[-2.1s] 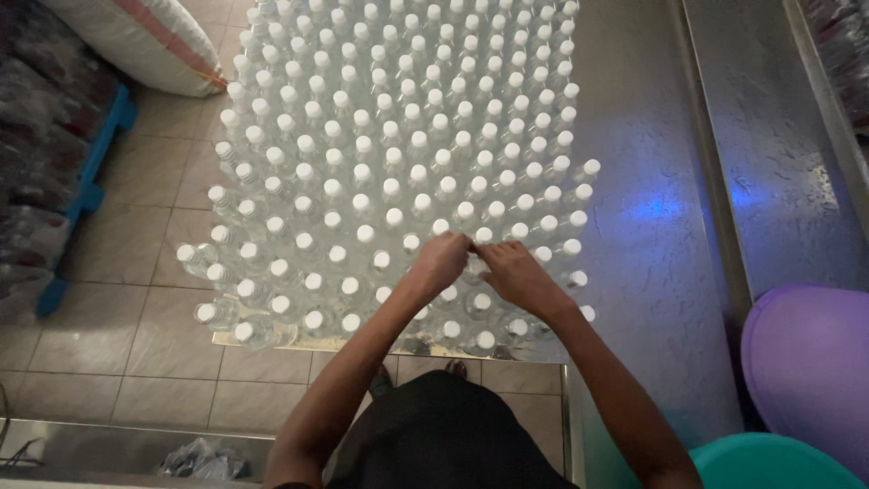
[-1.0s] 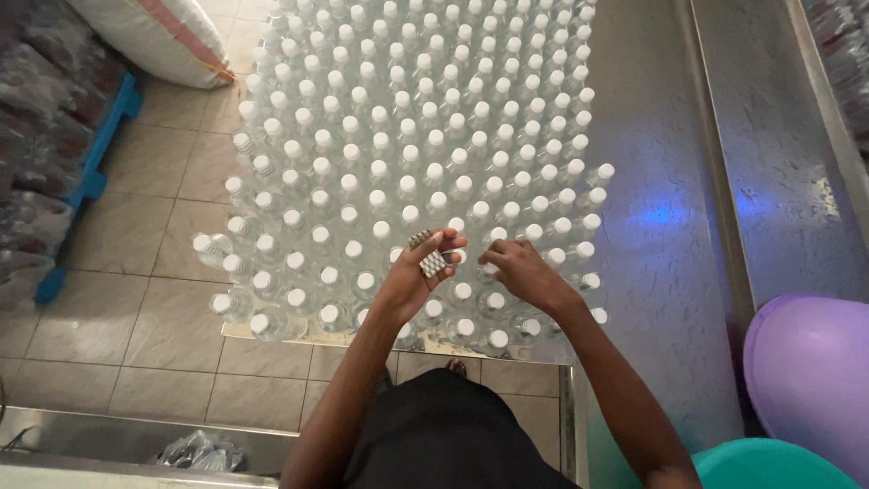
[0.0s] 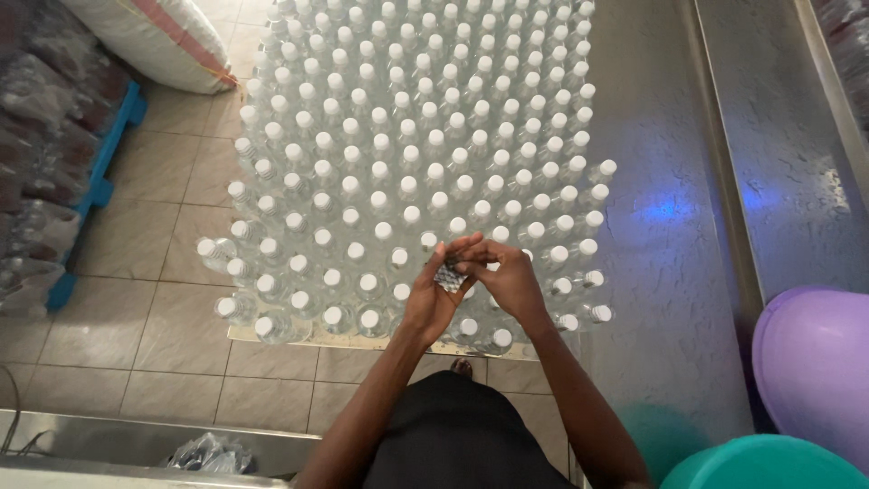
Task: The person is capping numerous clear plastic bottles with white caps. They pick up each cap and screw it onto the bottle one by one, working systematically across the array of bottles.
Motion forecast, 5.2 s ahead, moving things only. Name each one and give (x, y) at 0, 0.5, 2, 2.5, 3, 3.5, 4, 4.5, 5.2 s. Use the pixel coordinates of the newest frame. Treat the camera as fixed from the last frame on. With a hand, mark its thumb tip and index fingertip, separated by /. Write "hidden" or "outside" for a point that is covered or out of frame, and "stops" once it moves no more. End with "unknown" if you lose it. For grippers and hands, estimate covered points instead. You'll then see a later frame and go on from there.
stack of patterned cap seals: (448, 277) (457, 277) (478, 266) (494, 249) (509, 235) hidden hidden hidden hidden
clear plastic cap seal: hidden (461, 259) (505, 279) (525, 266) (526, 252) (523, 253) stops
left hand: (437, 244)/(466, 237) (442, 239)/(470, 239) (507, 275)/(505, 274) (525, 259)/(520, 256) (521, 243)/(522, 241) (517, 255)/(518, 252) (520, 267)/(523, 249) (516, 264)/(519, 242) (511, 262)/(524, 230)
right hand: (456, 269)/(460, 259) (467, 266)/(468, 257) (514, 284)/(516, 278) (535, 279)/(539, 274) (539, 254)/(541, 254) (534, 262)/(534, 261) (531, 266)/(525, 241) (529, 268)/(527, 252) (528, 271)/(528, 255)

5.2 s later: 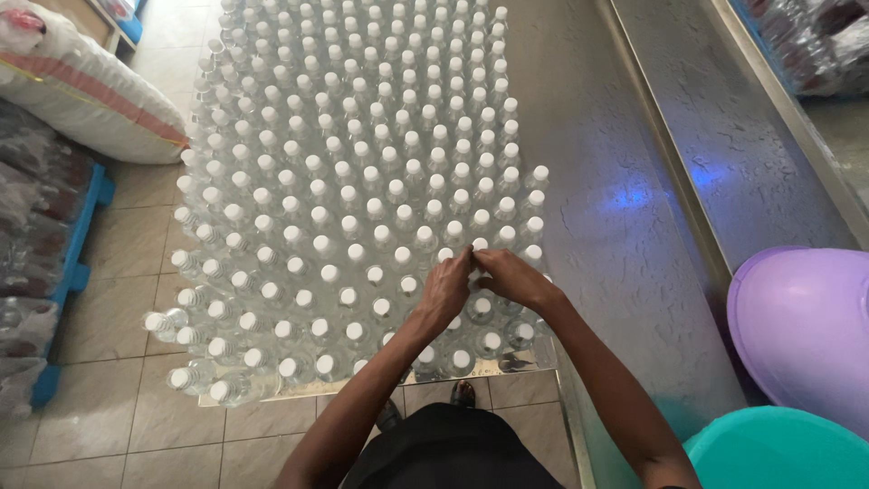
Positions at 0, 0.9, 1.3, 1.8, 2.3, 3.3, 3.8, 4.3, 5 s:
stack of patterned cap seals: hidden hidden (403, 285) (420, 301) (439, 299) (453, 278) (474, 250) (488, 245) (490, 237)
clear plastic cap seal: (474, 276) (444, 288) (444, 288) hidden hidden hidden hidden hidden hidden
clear plastic cap seal: hidden hidden hidden hidden hidden (483, 276) (505, 255) (511, 249) (510, 244)
left hand: (463, 281)/(470, 248) (424, 286)/(421, 261) (404, 259)/(423, 252) (414, 274)/(439, 260) (423, 263)/(458, 257) (473, 270)/(480, 286) (503, 257)/(501, 256) (502, 252)/(505, 248) (509, 253)/(510, 243)
right hand: (476, 288)/(473, 273) (479, 290)/(464, 275) (478, 288)/(465, 278) (422, 298)/(425, 278) (447, 287)/(444, 275) (479, 287)/(484, 267) (511, 265)/(514, 243) (521, 259)/(519, 247) (517, 250)/(514, 240)

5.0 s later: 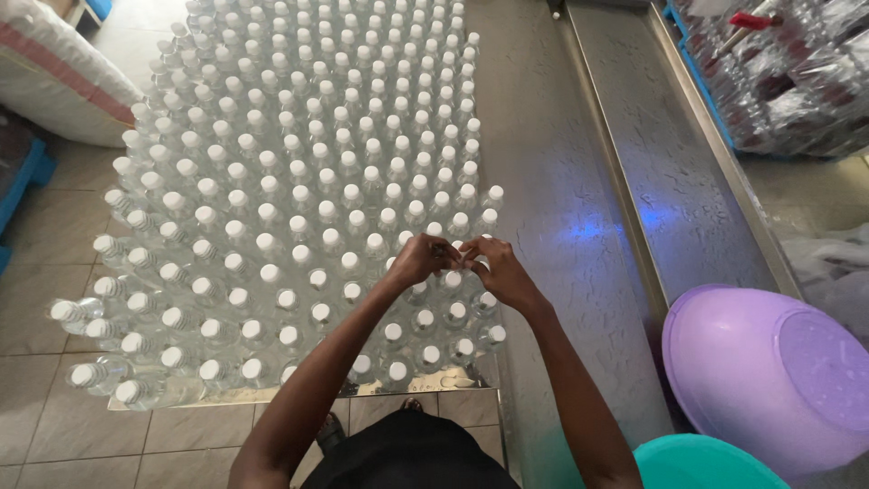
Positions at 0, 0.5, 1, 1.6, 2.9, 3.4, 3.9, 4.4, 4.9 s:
stack of patterned cap seals: (440, 251) (440, 252) hidden hidden (328, 338) (348, 304) (383, 301) (404, 296) (413, 289)
clear plastic cap seal: (459, 259) (456, 261) (453, 264) (450, 277) (414, 287) (414, 287) hidden hidden hidden
clear plastic cap seal: hidden hidden hidden hidden hidden hidden hidden (412, 282) (455, 266)
left hand: (457, 268)/(459, 258) (453, 263)/(457, 259) (451, 271)/(457, 263) (444, 282)/(446, 277) (368, 340)/(368, 323) (350, 283)/(373, 274) (384, 274)/(412, 268) (398, 260)/(430, 262) (412, 261)/(434, 275)
right hand: (464, 265)/(461, 255) (465, 271)/(463, 268) (460, 270)/(453, 265) (454, 285)/(454, 279) (454, 292)/(445, 278) (429, 276)/(431, 262) (394, 303)/(399, 290) (412, 295)/(420, 285) (451, 280)/(464, 264)

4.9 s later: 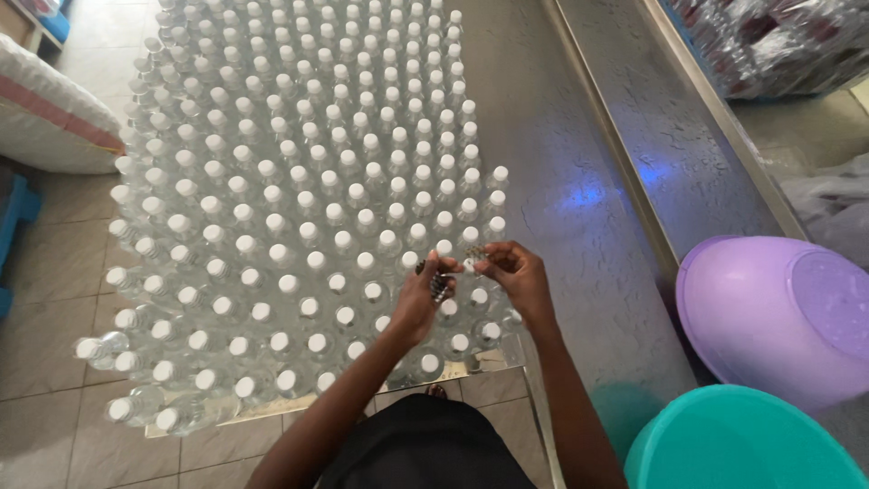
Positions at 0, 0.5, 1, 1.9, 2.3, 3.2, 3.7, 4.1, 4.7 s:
stack of patterned cap seals: (436, 281) (476, 235) (481, 227) (482, 241) (463, 245) (400, 260) (378, 292) (362, 323) (310, 341)
clear plastic cap seal: (475, 253) (498, 244) (510, 239) (501, 247) (498, 248) (495, 254) hidden hidden hidden
left hand: (431, 254)/(454, 264) (495, 240)/(493, 243) (509, 242)/(505, 234) (488, 255)/(496, 244) (490, 249)/(497, 237) (407, 236)/(418, 234) (356, 259)/(389, 249) (337, 290)/(368, 274) (280, 315)/(316, 307)
right hand: (474, 268)/(483, 249) (501, 252)/(505, 243) (517, 249)/(520, 246) (505, 257)/(503, 244) (503, 261)/(503, 240) (504, 267)/(484, 253) (374, 286)/(380, 268) (355, 316)/(360, 298) (307, 330)/(308, 318)

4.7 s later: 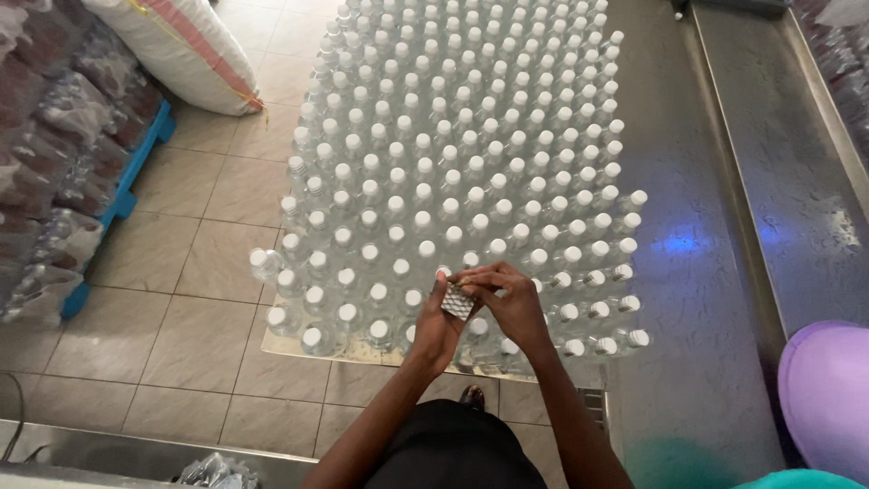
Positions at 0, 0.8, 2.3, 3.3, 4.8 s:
stack of patterned cap seals: (458, 302) (402, 248) hidden (395, 233) (429, 256)
clear plastic cap seal: (460, 283) (434, 255) (419, 243) (414, 240) hidden
left hand: (438, 270)/(469, 272) (431, 253)/(429, 255) (413, 253)/(410, 251) (415, 239)/(410, 228) (409, 231)/(432, 224)
right hand: (463, 291)/(465, 280) (438, 262)/(441, 255) (429, 254)/(425, 232) (428, 256)/(411, 236) (430, 236)/(430, 228)

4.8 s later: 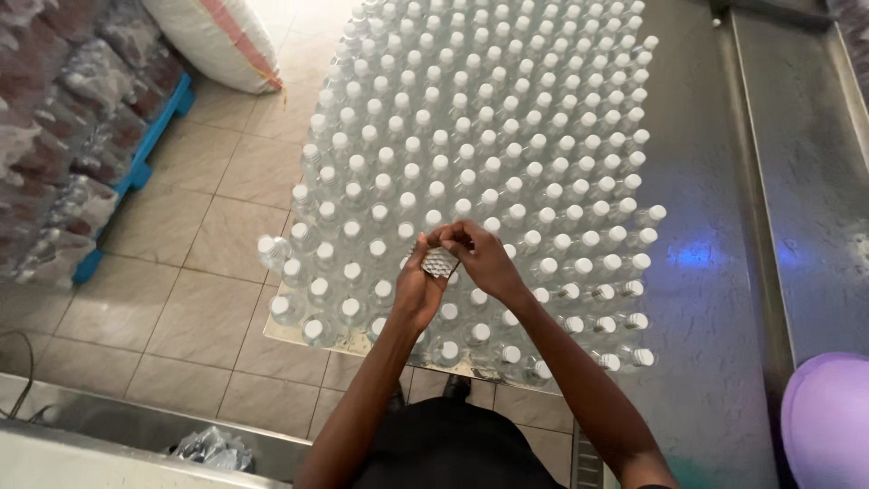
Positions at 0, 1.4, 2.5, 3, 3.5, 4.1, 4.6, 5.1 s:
stack of patterned cap seals: (439, 262) (490, 226) (493, 225) (487, 220) (489, 224) (494, 224) (489, 233) (490, 241)
clear plastic cap seal: hidden (522, 238) (522, 231) (521, 231) (515, 230) (518, 238) (510, 247) (509, 253)
left hand: (420, 235)/(444, 230) (518, 232)/(513, 237) (521, 225)/(512, 242) (517, 230)/(517, 225) (513, 225)/(510, 231) (516, 232)/(517, 226) (505, 244)/(507, 240) (503, 257)/(502, 248)
right hand: (441, 243)/(441, 234) (526, 251)/(528, 241) (526, 228)/(525, 231) (522, 235)/(525, 235) (521, 238)/(521, 234) (521, 248)/(523, 245) (514, 257)/(518, 256) (518, 260)/(517, 255)

